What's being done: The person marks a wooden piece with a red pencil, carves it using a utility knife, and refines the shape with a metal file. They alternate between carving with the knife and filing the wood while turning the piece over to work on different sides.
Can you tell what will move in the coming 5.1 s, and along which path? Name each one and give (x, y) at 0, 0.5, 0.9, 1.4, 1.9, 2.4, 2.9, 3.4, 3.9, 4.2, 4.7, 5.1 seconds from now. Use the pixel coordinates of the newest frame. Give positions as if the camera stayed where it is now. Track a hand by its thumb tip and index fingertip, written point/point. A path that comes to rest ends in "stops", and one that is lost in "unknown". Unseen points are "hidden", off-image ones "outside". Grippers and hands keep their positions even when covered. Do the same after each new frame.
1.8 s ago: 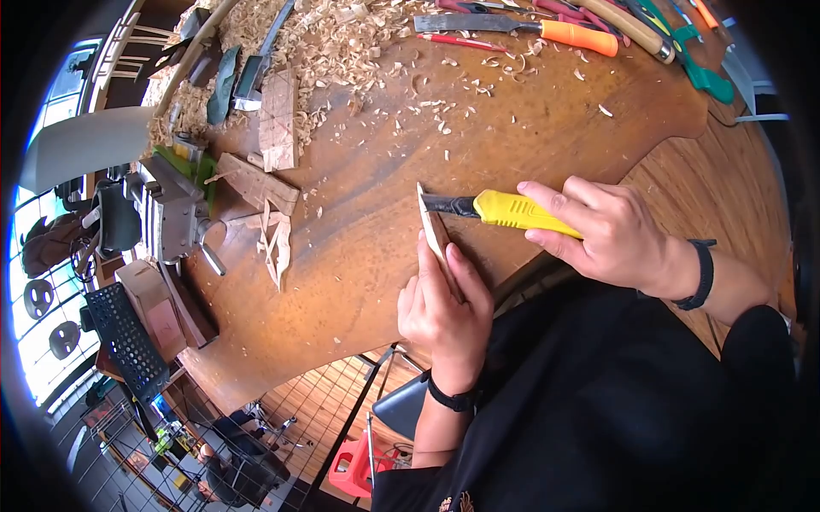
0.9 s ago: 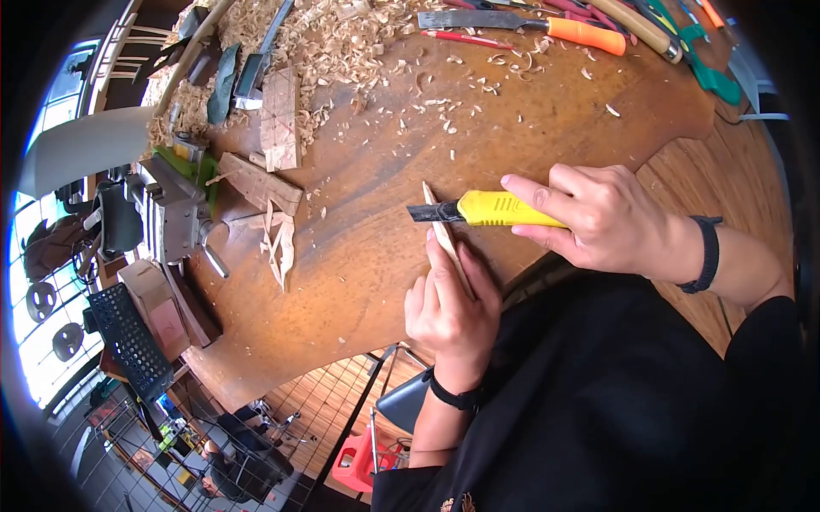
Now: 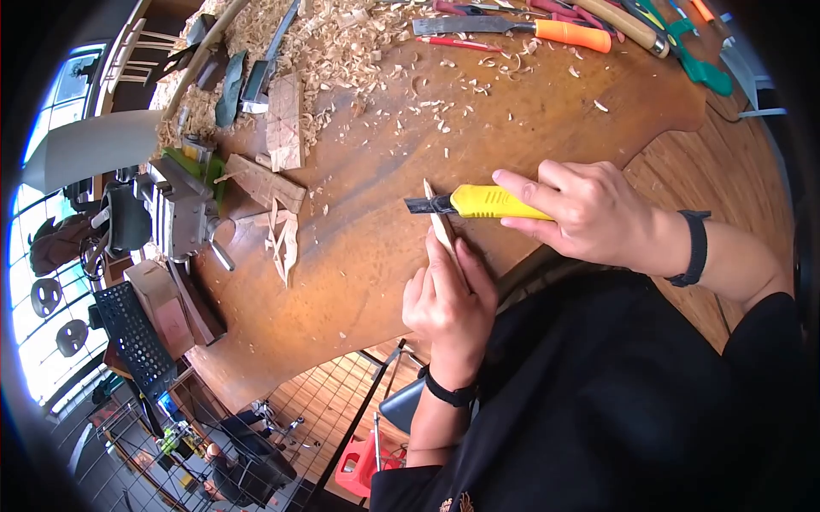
yellow utility knife: (483, 201) (483, 184) (515, 206) (520, 205) (501, 193) (515, 200) (509, 193) (510, 197) (503, 190) (514, 208) (504, 190) (510, 192)
pointed carved wooden piece: (443, 233) (470, 235) (461, 235) (459, 231) (454, 227) (454, 228) (453, 224) (455, 229) stops
left hand: (459, 242)/(430, 225) (477, 245)/(450, 226) (472, 240)/(439, 219) (463, 244)/(432, 214) (462, 244)/(434, 214) (457, 241)/(431, 215) (457, 238)/(432, 213) (474, 231)/(430, 209) (464, 234)/(435, 217) stops
right hand: (521, 223)/(504, 176) (515, 214)/(509, 167) (539, 232)/(533, 183) (547, 230)/(545, 184) (530, 224)/(527, 176) (538, 228)/(538, 182) (536, 221)/(536, 175) (536, 226)/(533, 180) (529, 220)/(530, 174) (539, 231)/(540, 187) (532, 217)/(531, 172) (535, 222)/(534, 181)

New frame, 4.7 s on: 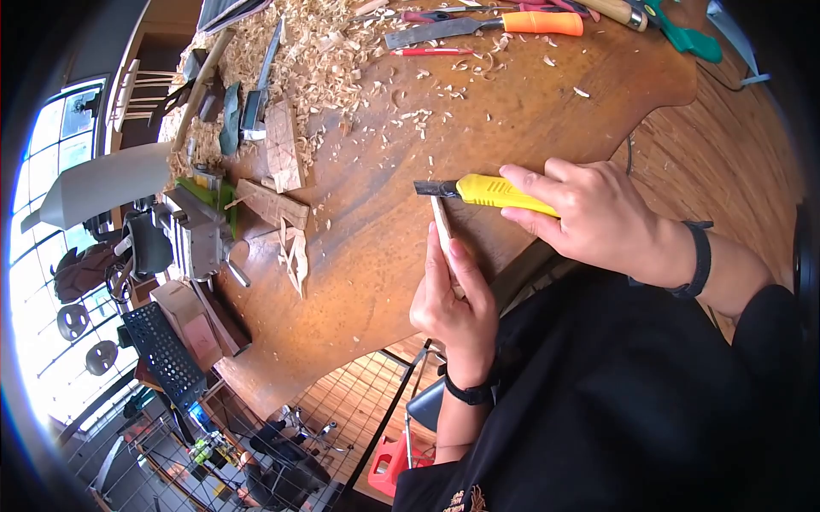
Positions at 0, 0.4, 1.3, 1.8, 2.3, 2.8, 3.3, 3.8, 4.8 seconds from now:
yellow utility knife: (488, 191) (493, 193) (484, 197) (492, 215) (471, 212) (472, 209) (479, 214) (456, 207) (476, 215)
pointed carved wooden piece: (445, 234) (444, 236) (447, 234) (440, 239) (435, 234) (435, 232) (429, 230) (422, 230) (431, 236)
left hand: (451, 242)/(429, 223) (452, 242)/(429, 224) (449, 249)/(445, 235) (441, 249)/(422, 227) (437, 243)/(421, 220) (436, 243)/(419, 221) (431, 240)/(413, 225) (425, 238)/(411, 220) (420, 249)/(416, 230)
right hand: (519, 215)/(513, 170) (520, 220)/(517, 179) (514, 225)/(509, 178) (519, 242)/(516, 197) (501, 237)/(495, 188) (501, 233)/(500, 187) (509, 241)/(506, 194) (486, 225)/(494, 194) (506, 239)/(498, 192)

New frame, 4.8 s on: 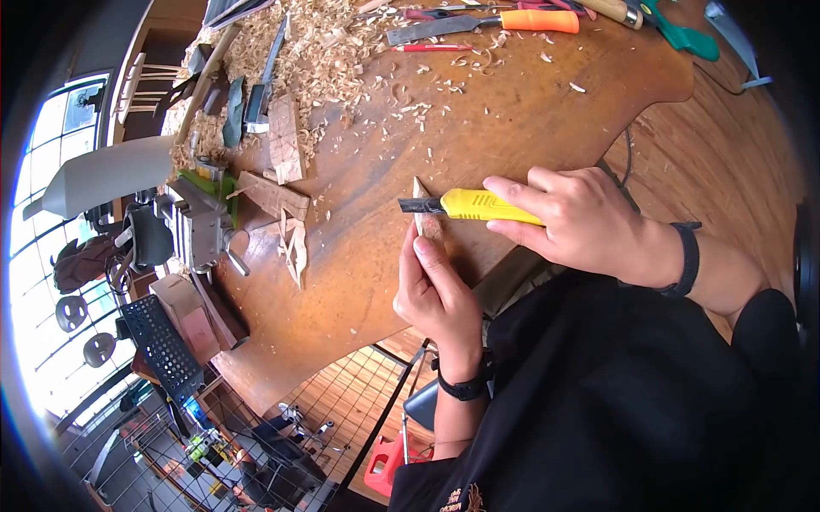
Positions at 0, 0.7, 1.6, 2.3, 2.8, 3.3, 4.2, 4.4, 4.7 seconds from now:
yellow utility knife: (473, 205) (462, 200) (475, 201) (479, 202) (490, 201) (491, 197) (473, 191) (471, 191) (491, 182)
left hand: (418, 238)/(414, 220) (415, 234)/(411, 220) (451, 228)/(418, 217) (448, 224)/(416, 216) (447, 224)/(413, 215) (446, 232)/(412, 220) stops
right hand: (502, 229)/(495, 183) (490, 224)/(486, 178) (508, 224)/(498, 178) (510, 222)/(500, 176) (521, 221)/(507, 176) (516, 218)/(499, 175) (503, 209)/(481, 170) (504, 210)/(483, 171) (518, 202)/(500, 161)

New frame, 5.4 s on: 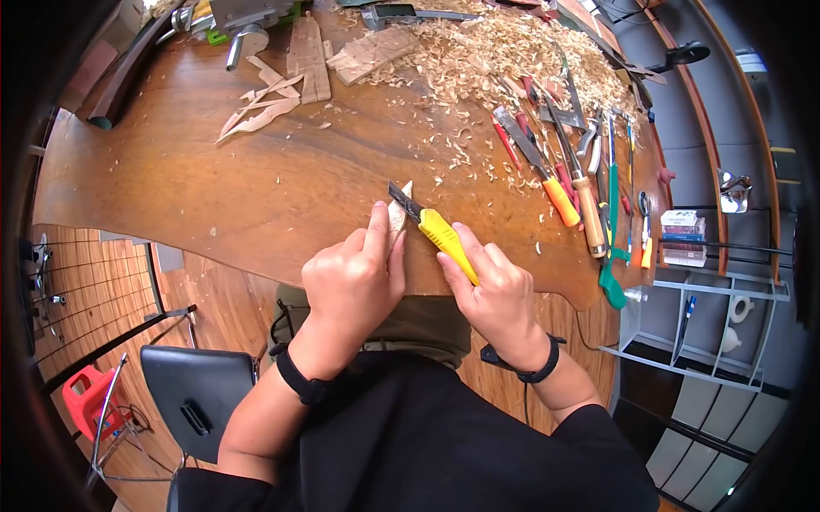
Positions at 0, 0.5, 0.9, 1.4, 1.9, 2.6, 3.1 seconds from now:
yellow utility knife: (436, 230) (435, 225) (447, 227) (488, 195) (477, 193) (467, 203) (469, 210)
pointed carved wooden piece: (396, 219) (396, 218) (406, 229) (403, 227) (406, 227) (408, 231) (401, 218)
left hand: (395, 239)/(384, 203) (393, 239)/(383, 203) (403, 251)/(390, 217) (406, 245)/(385, 221) (409, 244)/(389, 219) (400, 249)/(388, 223) (404, 231)/(391, 216)
right hand: (443, 260)/(459, 224) (443, 258)/(458, 220) (451, 257)/(469, 225) (488, 232)/(481, 210) (496, 223)/(466, 203) (504, 213)/(455, 223) (513, 211)/(460, 223)

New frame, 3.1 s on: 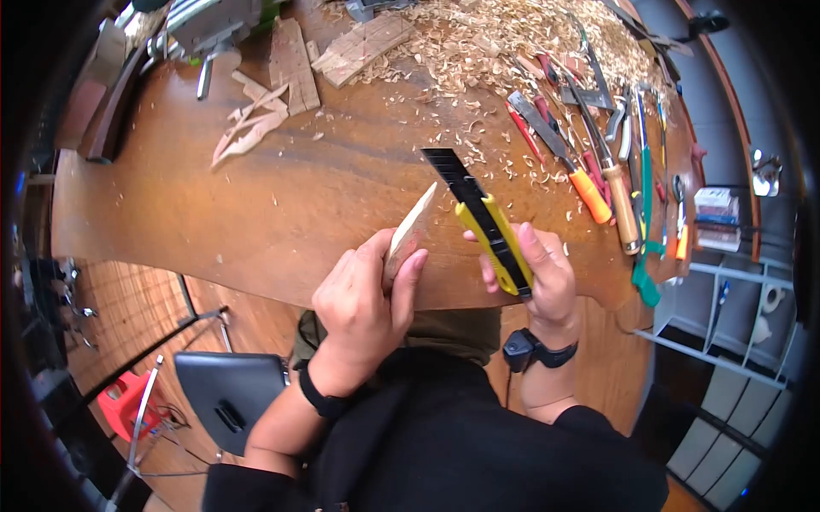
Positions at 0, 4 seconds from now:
pointed carved wooden piece: (406, 236) (395, 220)
left hand: (411, 249)/(394, 234) (405, 239)/(419, 211)

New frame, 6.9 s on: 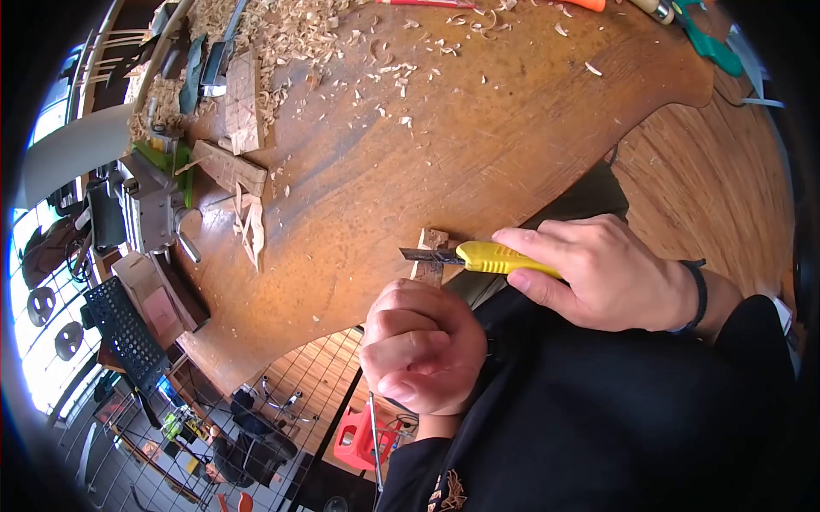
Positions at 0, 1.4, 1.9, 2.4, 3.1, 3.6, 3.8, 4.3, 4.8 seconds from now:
yellow utility knife: (487, 257) (496, 272) (479, 262) (484, 261) (499, 265) (498, 265) (486, 261) (479, 250) (481, 247)
pointed carved wooden piece: (428, 265) (419, 245) (407, 246) (403, 246) (429, 252) (430, 255) (421, 255) (407, 258) (392, 268)
left hand: (389, 406)/(432, 340) (372, 370)/(425, 331) (384, 344)/(418, 330) (342, 367)/(417, 329) (393, 330)/(428, 329) (348, 357)/(422, 333) (334, 360)/(416, 334) (329, 355)/(404, 332) (347, 361)/(415, 335)
right hand: (515, 283)/(513, 239) (513, 296)/(546, 269) (499, 294)/(534, 266) (501, 294)/(535, 268) (513, 296)/(543, 273) (512, 299)/(544, 274) (502, 292)/(534, 267) (492, 281)/(526, 262) (495, 281)/(530, 258)

